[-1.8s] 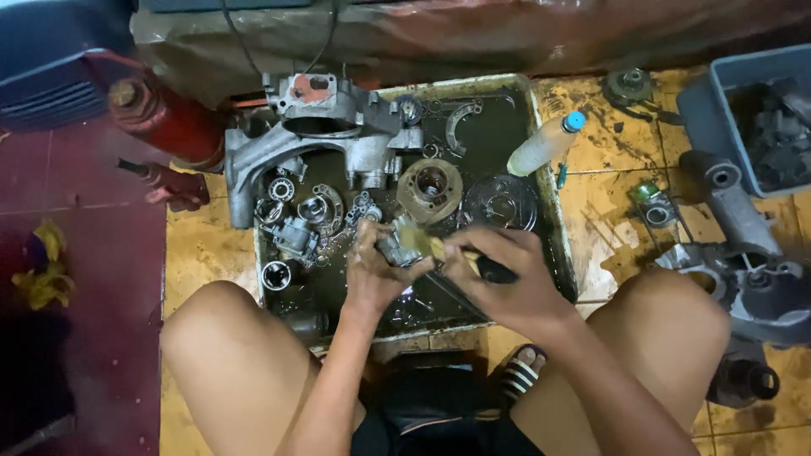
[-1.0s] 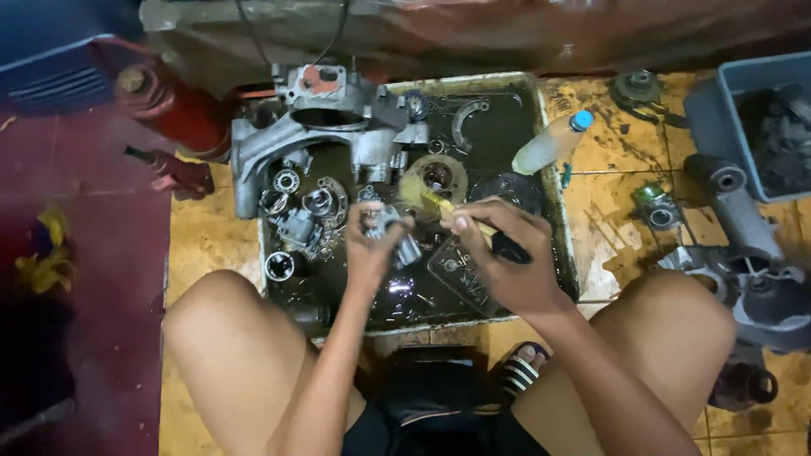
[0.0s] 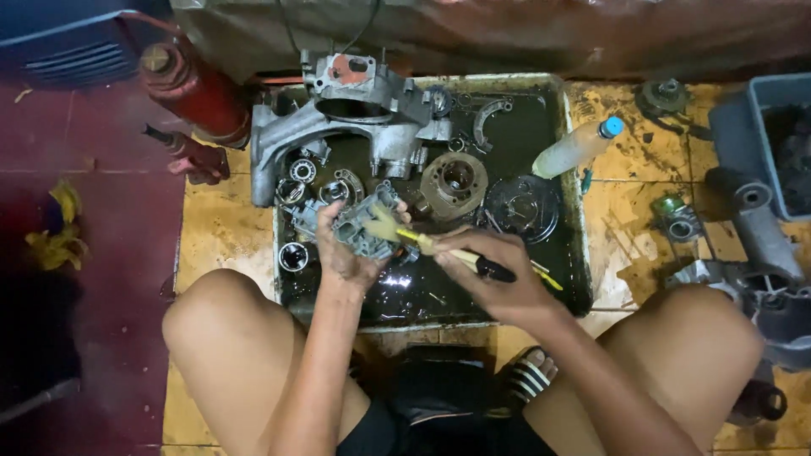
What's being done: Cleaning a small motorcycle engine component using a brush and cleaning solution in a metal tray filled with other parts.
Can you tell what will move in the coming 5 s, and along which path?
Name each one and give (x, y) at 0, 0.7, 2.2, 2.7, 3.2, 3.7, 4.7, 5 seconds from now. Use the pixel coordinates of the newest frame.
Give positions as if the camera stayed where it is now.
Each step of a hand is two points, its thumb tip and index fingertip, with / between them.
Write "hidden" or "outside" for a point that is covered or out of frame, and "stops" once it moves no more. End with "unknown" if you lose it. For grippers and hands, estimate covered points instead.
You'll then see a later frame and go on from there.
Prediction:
grey metal carburetor body: (369, 228) (378, 236) (374, 250) (375, 245) (375, 243) (373, 220) (381, 223) (382, 223)
yellow paintbrush with black handle tip: (437, 247) (445, 250) (413, 274) (446, 242) (459, 238) (443, 267) (453, 253) (458, 246)
left hand: (333, 198)/(377, 198) (363, 203)/(385, 211) (365, 205)/(385, 229) (361, 216)/(379, 228) (362, 220)/(384, 213) (346, 221)/(367, 179) (358, 223)/(376, 175) (363, 221)/(380, 175)
right hand: (440, 258)/(432, 254) (450, 268)/(438, 263) (417, 290)/(400, 284) (435, 254)/(431, 248) (447, 241)/(441, 243) (444, 284)/(433, 276) (447, 251)/(439, 252) (452, 242)/(442, 242)

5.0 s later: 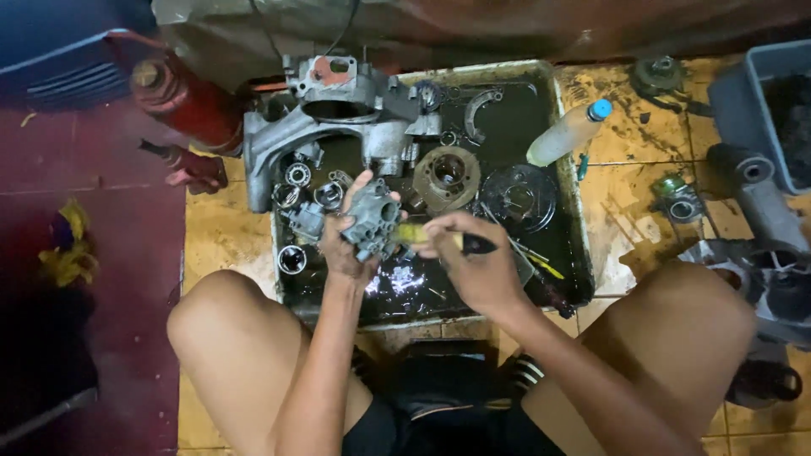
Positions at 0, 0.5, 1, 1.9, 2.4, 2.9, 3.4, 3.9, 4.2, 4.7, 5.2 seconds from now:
grey metal carburetor body: (370, 220) (366, 222) (368, 216) (367, 219) (368, 221) (364, 218) (357, 216) (372, 224) (359, 228) (368, 250) (373, 245)
yellow paintbrush with black handle tip: (440, 238) (433, 243) (422, 249) (439, 237) (440, 248) (430, 250) (436, 244) (457, 226) (471, 226) (427, 312) (449, 257)
left hand: (350, 220)/(366, 173) (344, 220)/(359, 177) (345, 217)/(360, 175) (344, 219)/(364, 175) (346, 220)/(366, 179) (345, 215)/(360, 179) (331, 211)/(349, 179) (354, 211)/(368, 195) (394, 235)/(377, 216) (391, 261)/(374, 241) (392, 271)/(357, 213)
right hand: (434, 234)/(424, 235) (427, 240)/(416, 242) (420, 247)/(411, 248) (441, 232)/(430, 237) (441, 240)/(425, 244) (431, 249)/(418, 252) (426, 255)/(416, 249) (450, 238)/(439, 231) (463, 232)/(452, 224) (424, 313)/(419, 304) (439, 264)/(436, 264)

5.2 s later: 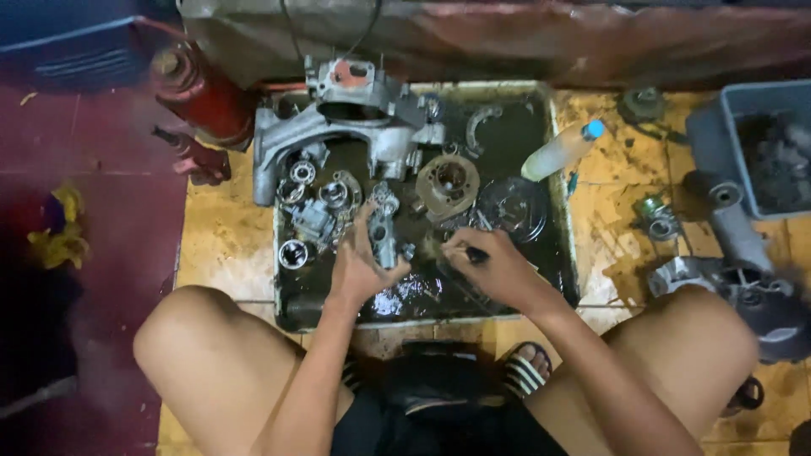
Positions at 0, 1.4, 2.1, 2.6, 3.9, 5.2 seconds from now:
grey metal carburetor body: (383, 237) (410, 251) (396, 233) (405, 235) (400, 244) (398, 220)
yellow paintbrush with black handle tip: (457, 250) (474, 237) (478, 236) (493, 209) (458, 238) (427, 233)
left hand: (399, 263)/(370, 206) (424, 272)/(395, 203) (412, 249)/(383, 197) (412, 248)/(385, 197) (368, 218)/(404, 205) (394, 206)/(377, 207)
right hand: (448, 256)/(445, 255) (471, 241)/(465, 234) (478, 238)/(472, 237) (493, 207)/(486, 206) (454, 238)/(450, 236) (401, 252)/(413, 207)

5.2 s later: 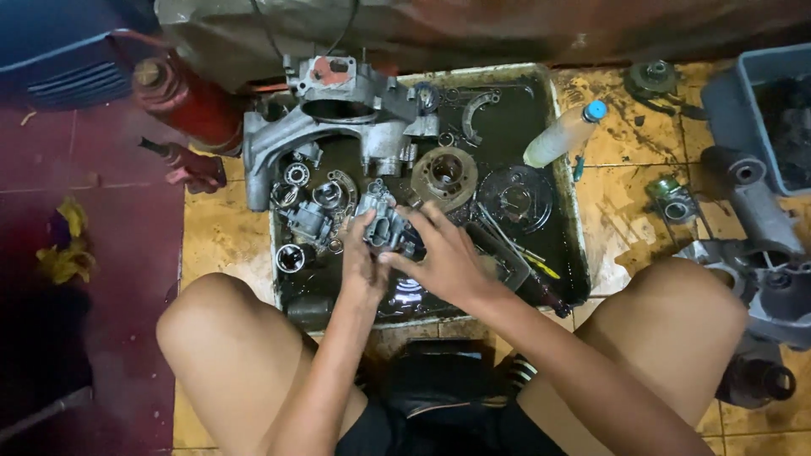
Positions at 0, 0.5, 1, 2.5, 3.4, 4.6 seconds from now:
grey metal carburetor body: (384, 224) (388, 216) (409, 237) (338, 231) (381, 225) (381, 230)
yellow paintbrush with black handle tip: (413, 237) (437, 224) (445, 220) (405, 265) (410, 245) (441, 225)
left hand: (380, 209)/(366, 210) (348, 195)/(371, 184) (387, 218)/(407, 213) (308, 219)/(340, 217) (355, 216)/(366, 221) (354, 215)/(381, 223)
right hand: (387, 258)/(397, 210) (412, 234)/(413, 211) (430, 228)/(429, 222) (411, 281)/(400, 276) (422, 267)/(407, 253) (449, 249)/(437, 235)

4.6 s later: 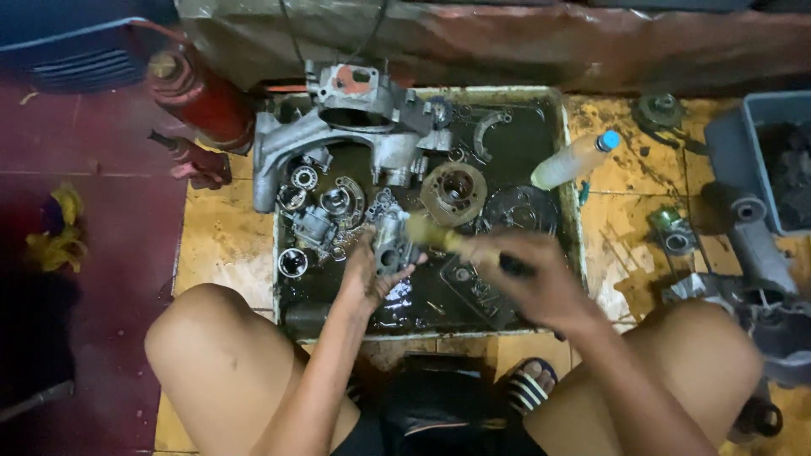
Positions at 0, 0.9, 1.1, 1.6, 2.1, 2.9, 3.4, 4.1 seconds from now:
grey metal carburetor body: (394, 242) (386, 240) (384, 238) (380, 238) (378, 235) (391, 235) (400, 241) (408, 235)
yellow paintbrush with black handle tip: (466, 246) (464, 257) (445, 272) (473, 247) (477, 239) (439, 268) (462, 245) (446, 262)
left hand: (369, 225)/(394, 234) (365, 230)/(389, 233) (361, 233)/(386, 235) (363, 233)/(391, 235) (358, 230)/(387, 231) (361, 221)/(382, 222) (391, 216)/(402, 225) (389, 218)/(401, 213)
right hand: (473, 270)/(463, 255) (468, 283)/(452, 265) (454, 290)/(435, 277) (483, 262)/(468, 248) (491, 265)/(467, 251) (450, 289)/(435, 274) (470, 264)/(460, 253) (446, 275)/(432, 259)

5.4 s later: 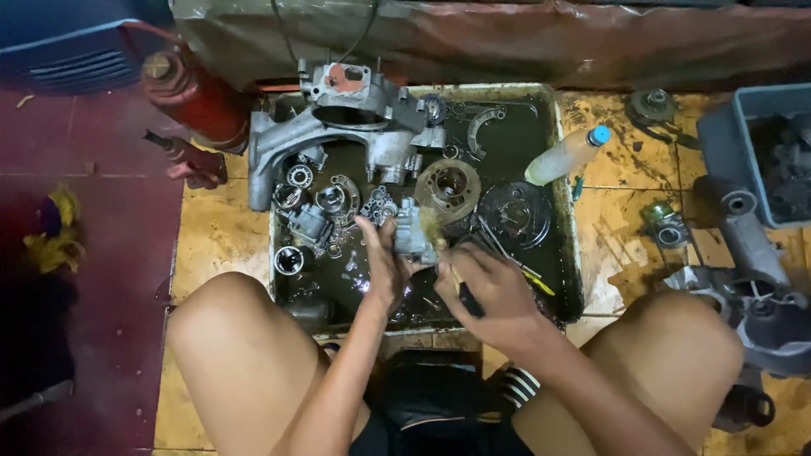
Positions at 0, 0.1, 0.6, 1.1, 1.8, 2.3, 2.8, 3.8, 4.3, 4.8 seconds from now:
grey metal carburetor body: (414, 232) (417, 232) (406, 242) (394, 235) (392, 228) (389, 235) (395, 238) (442, 251) (463, 269) (473, 270)
yellow paintbrush with black handle tip: (450, 263) (423, 273) (418, 298) (436, 278) (416, 294) (417, 296) (439, 299) (489, 245) (501, 251) (512, 256)
left hand: (350, 208)/(409, 205) (352, 211)/(406, 204) (338, 243)/(390, 224) (332, 236)/(377, 221) (329, 235)/(366, 228) (321, 234)/(369, 231) (343, 226)/(384, 225) (442, 276)/(445, 249) (457, 297)/(451, 246) (474, 303)/(461, 252)
right hand: (435, 286)/(430, 266) (421, 300)/(411, 283) (426, 327)/(414, 308) (442, 307)/(430, 280) (435, 313)/(410, 299) (419, 326)/(422, 314) (443, 326)/(444, 314) (473, 252)/(478, 244) (488, 249)/(487, 235) (497, 251)/(494, 238)

